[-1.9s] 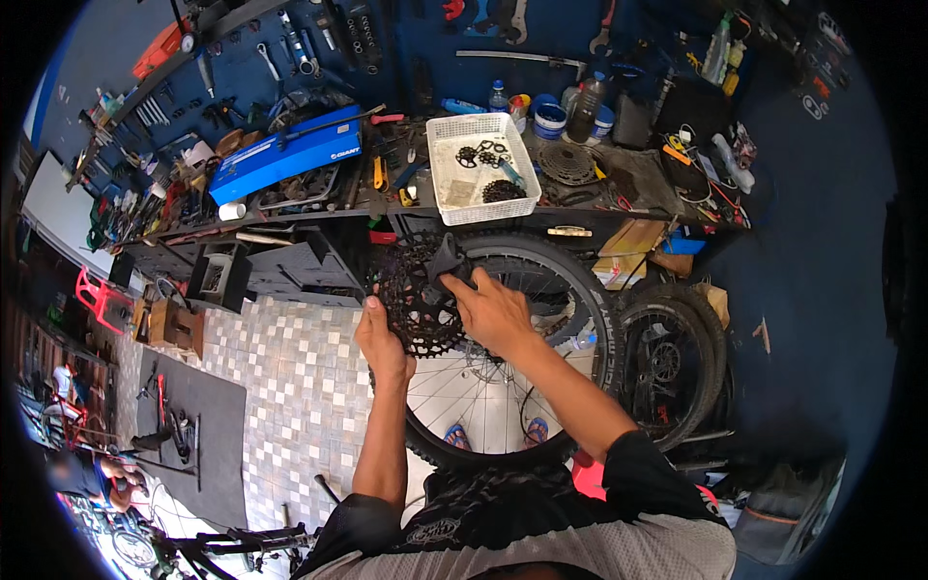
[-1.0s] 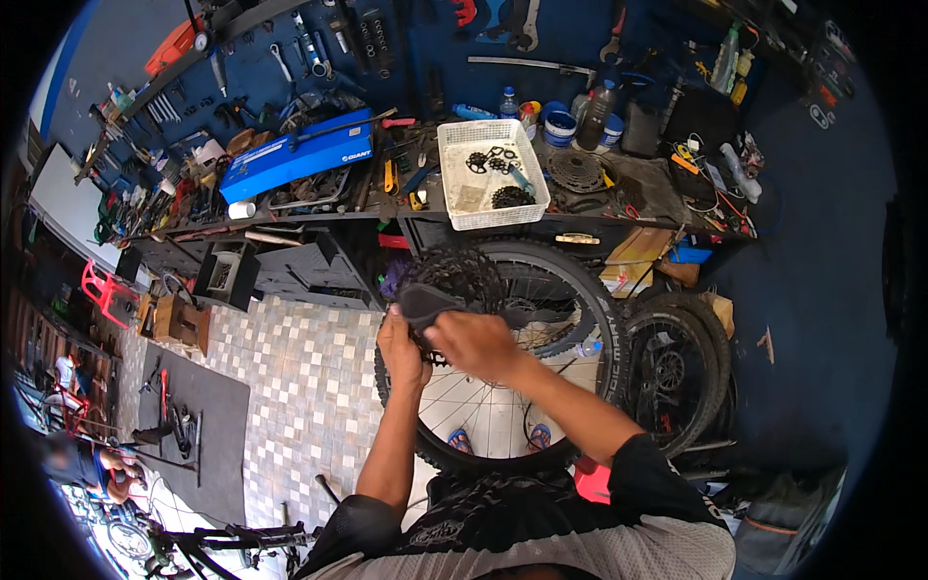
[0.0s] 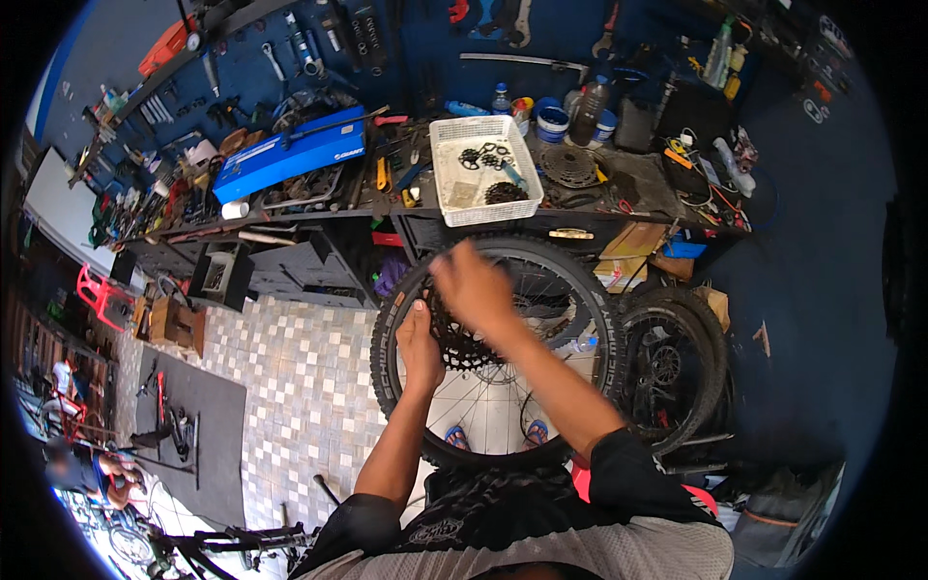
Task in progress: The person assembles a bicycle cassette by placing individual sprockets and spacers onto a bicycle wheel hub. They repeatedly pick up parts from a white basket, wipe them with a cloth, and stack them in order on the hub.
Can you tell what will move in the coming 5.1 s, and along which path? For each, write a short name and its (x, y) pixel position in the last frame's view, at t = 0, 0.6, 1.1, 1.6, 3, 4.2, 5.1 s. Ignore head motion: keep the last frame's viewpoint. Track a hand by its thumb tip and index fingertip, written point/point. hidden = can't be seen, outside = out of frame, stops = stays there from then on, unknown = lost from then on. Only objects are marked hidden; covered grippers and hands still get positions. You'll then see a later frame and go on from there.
large black cassette sprocket cluster: (464, 322) (465, 323) (437, 292) (436, 286) (414, 300) (456, 301) (488, 308)
dark grey cloth: (439, 275) (435, 248) (489, 307) (567, 210) (547, 236) (490, 269) (538, 310)
left hand: (415, 301)/(432, 291) (415, 299)/(434, 292) (377, 292)/(405, 280) (376, 286)/(397, 271) (359, 305)/(362, 288) (429, 312)/(419, 289) (485, 368)/(511, 345)
right hand: (440, 267)/(460, 265) (420, 263)/(437, 258) (486, 349)/(487, 337) (567, 213)/(575, 192) (536, 223)/(550, 221) (483, 230)/(491, 243) (551, 271)/(516, 275)

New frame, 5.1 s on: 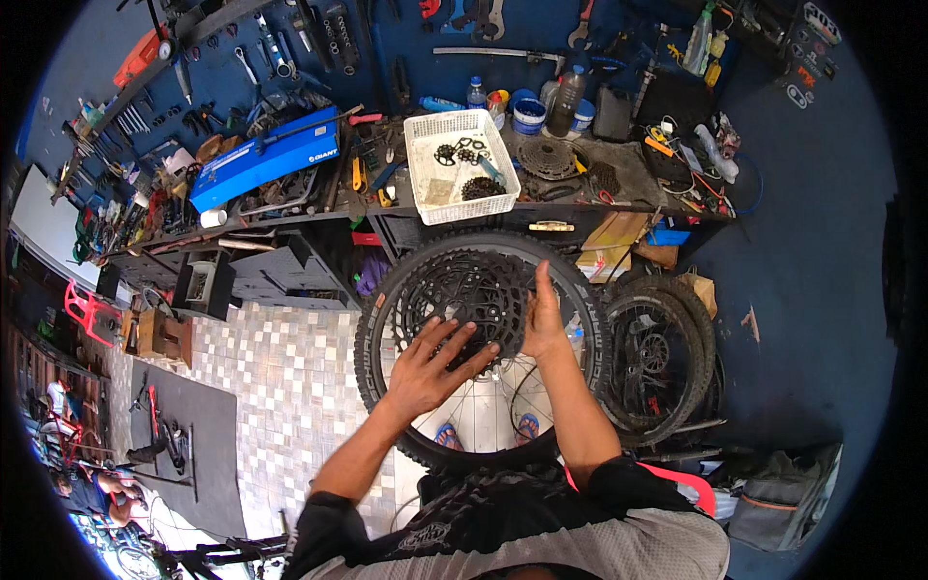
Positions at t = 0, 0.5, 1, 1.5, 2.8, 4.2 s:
large black cassette sprocket cluster: (467, 307) (443, 317) (447, 293) (413, 271) (495, 354) (493, 363)
dark grey cloth: (519, 307) (511, 299) (445, 309) (440, 319) (545, 366) (539, 358)
left hand: (467, 368)/(491, 345) (369, 318)/(424, 296) (379, 306)/(421, 285) (371, 275)/(402, 259) (453, 373)/(453, 364) (452, 372)/(445, 356)
right hand: (531, 267)/(495, 272) (499, 288)/(494, 286) (435, 355)/(441, 307) (473, 340)/(455, 352) (532, 358)/(525, 356) (524, 348)/(520, 354)

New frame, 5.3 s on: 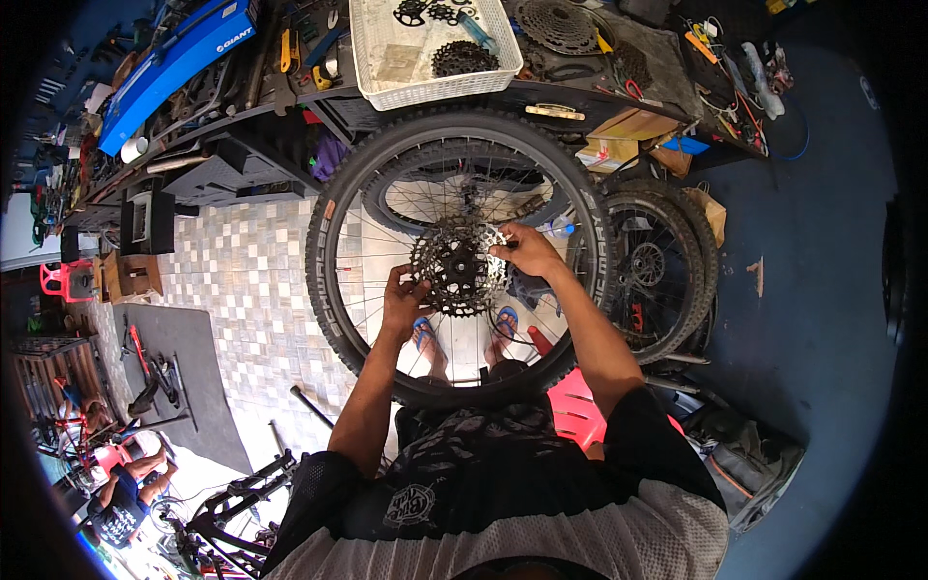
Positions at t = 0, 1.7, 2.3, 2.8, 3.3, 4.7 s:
dark grey cloth: (525, 280) (559, 270) (542, 289) (538, 290) (537, 286) (547, 186)
medium black sprocket: hidden hidden (448, 64) (422, 65) stops
left hand: (428, 283)/(416, 269) (435, 100)/(433, 80) (456, 80)/(432, 47) (421, 56)/(416, 21) (450, 62)/(454, 50) (474, 242)/(468, 228)
right hand: (489, 252)/(500, 232) (556, 254)/(565, 236) (539, 282)/(544, 259) (536, 284)/(540, 259) (534, 281)/(539, 258) (613, 165)/(575, 149)

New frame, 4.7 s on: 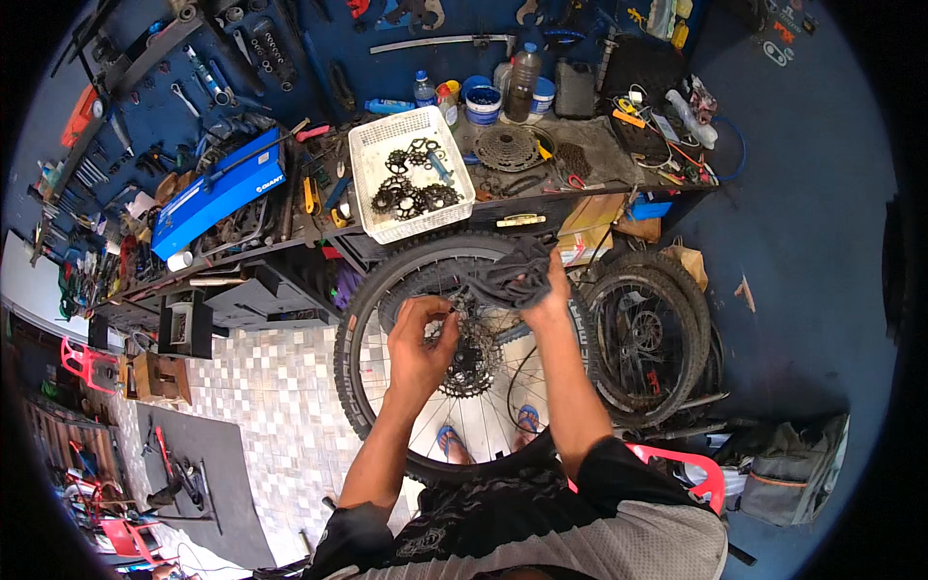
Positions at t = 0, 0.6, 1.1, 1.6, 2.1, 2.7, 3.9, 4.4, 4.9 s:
dark grey cloth: (513, 277) (484, 326) (494, 354) (481, 362) (469, 295) (513, 335) (547, 366) (540, 361) (536, 362)
thin black spacer ring: (451, 315) (462, 327) (470, 321) (427, 326) (437, 324) (421, 324) (465, 348) hidden hidden
left hand: (455, 318)/(447, 308) (462, 347)/(463, 324) (463, 347)/(459, 313) (426, 346)/(428, 297) (435, 326)/(446, 311) (424, 345)/(419, 300) (470, 369)/(464, 347) (473, 378)/(463, 334) (416, 204)/(413, 193)
right hand: (560, 247)/(528, 244) (474, 273)/(466, 286) (483, 328)/(470, 315) (489, 323)/(472, 322) (476, 339)/(446, 327) (522, 294)/(502, 287) (547, 353)/(545, 338) (537, 356)/(536, 340) (536, 355)/(536, 341)

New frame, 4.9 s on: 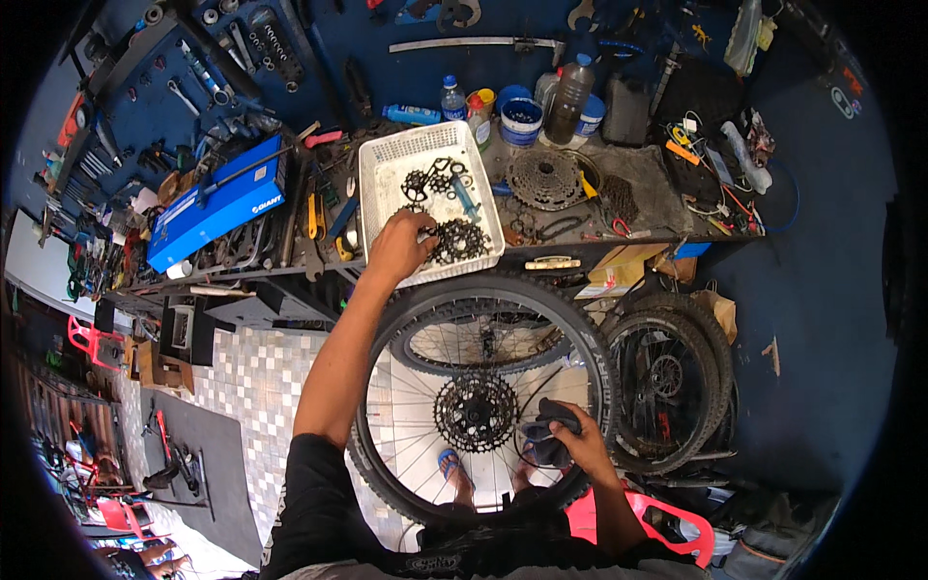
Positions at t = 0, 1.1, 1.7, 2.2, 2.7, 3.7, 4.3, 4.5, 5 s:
dark grey cloth: (550, 432) (550, 430) (548, 434) (561, 421) (557, 388) (505, 410) (516, 460) (547, 454) (535, 353)
wide black sprocket: (460, 241) (460, 241) (441, 206) (408, 279) (455, 445) (458, 455) (455, 463) (450, 469) (473, 460)
medium black sprocket: (431, 241) (401, 221) (400, 230) (399, 239) stops
left hand: (433, 243)/(431, 229) (450, 261)/(443, 216) (437, 199)/(436, 187) (384, 265)/(384, 254) (459, 409)/(465, 394) (470, 415)/(454, 401) (442, 392)/(436, 335) (433, 403)/(422, 355) (449, 432)/(448, 422)
right hand: (551, 426)/(553, 407) (549, 425)/(551, 408) (548, 431)/(555, 407) (563, 418)/(566, 408) (585, 378)/(579, 371) (526, 426)/(523, 414) (562, 448)/(538, 433) (559, 453)/(545, 433) (561, 326)/(537, 336)

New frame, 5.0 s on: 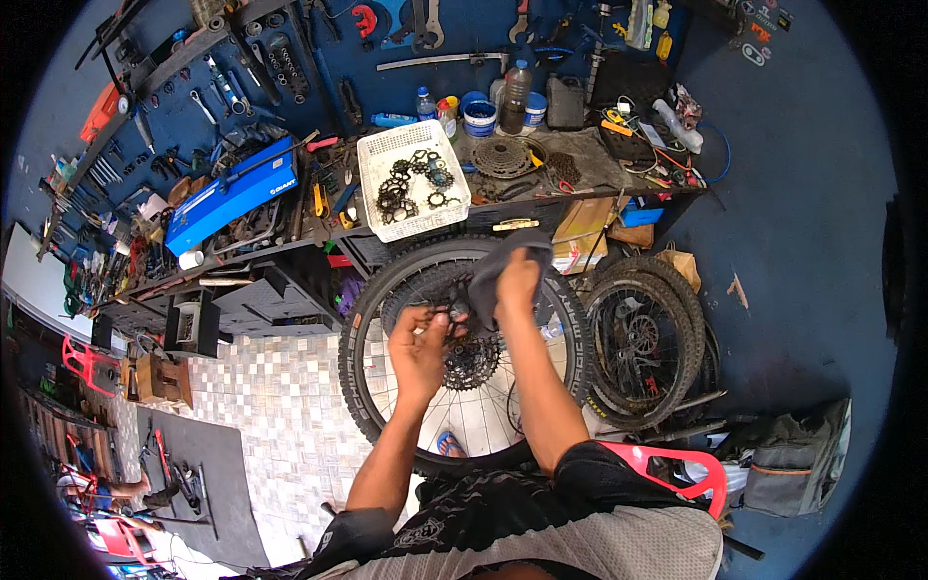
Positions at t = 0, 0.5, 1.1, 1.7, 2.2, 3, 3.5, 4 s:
dark grey cloth: (503, 271) (468, 297) (486, 300) (530, 256) (491, 293) (487, 314) (500, 265) (509, 318)
wide black sprocket: (457, 302) (444, 292) (446, 271) (479, 287) (461, 275) (452, 285) (463, 287) (435, 280)
left hand: (439, 317)/(437, 311) (442, 324)/(442, 304) (441, 307)/(447, 307) (445, 306)/(443, 310) (457, 313)/(455, 311) (445, 313)/(440, 318) (440, 303)/(445, 312) (404, 303)/(416, 304)
right hand: (519, 244)/(503, 259) (477, 265)/(473, 263) (455, 282)/(460, 264) (544, 219)/(523, 217) (490, 236)/(478, 256) (481, 258)/(477, 282) (542, 212)/(514, 239) (563, 254)/(509, 270)

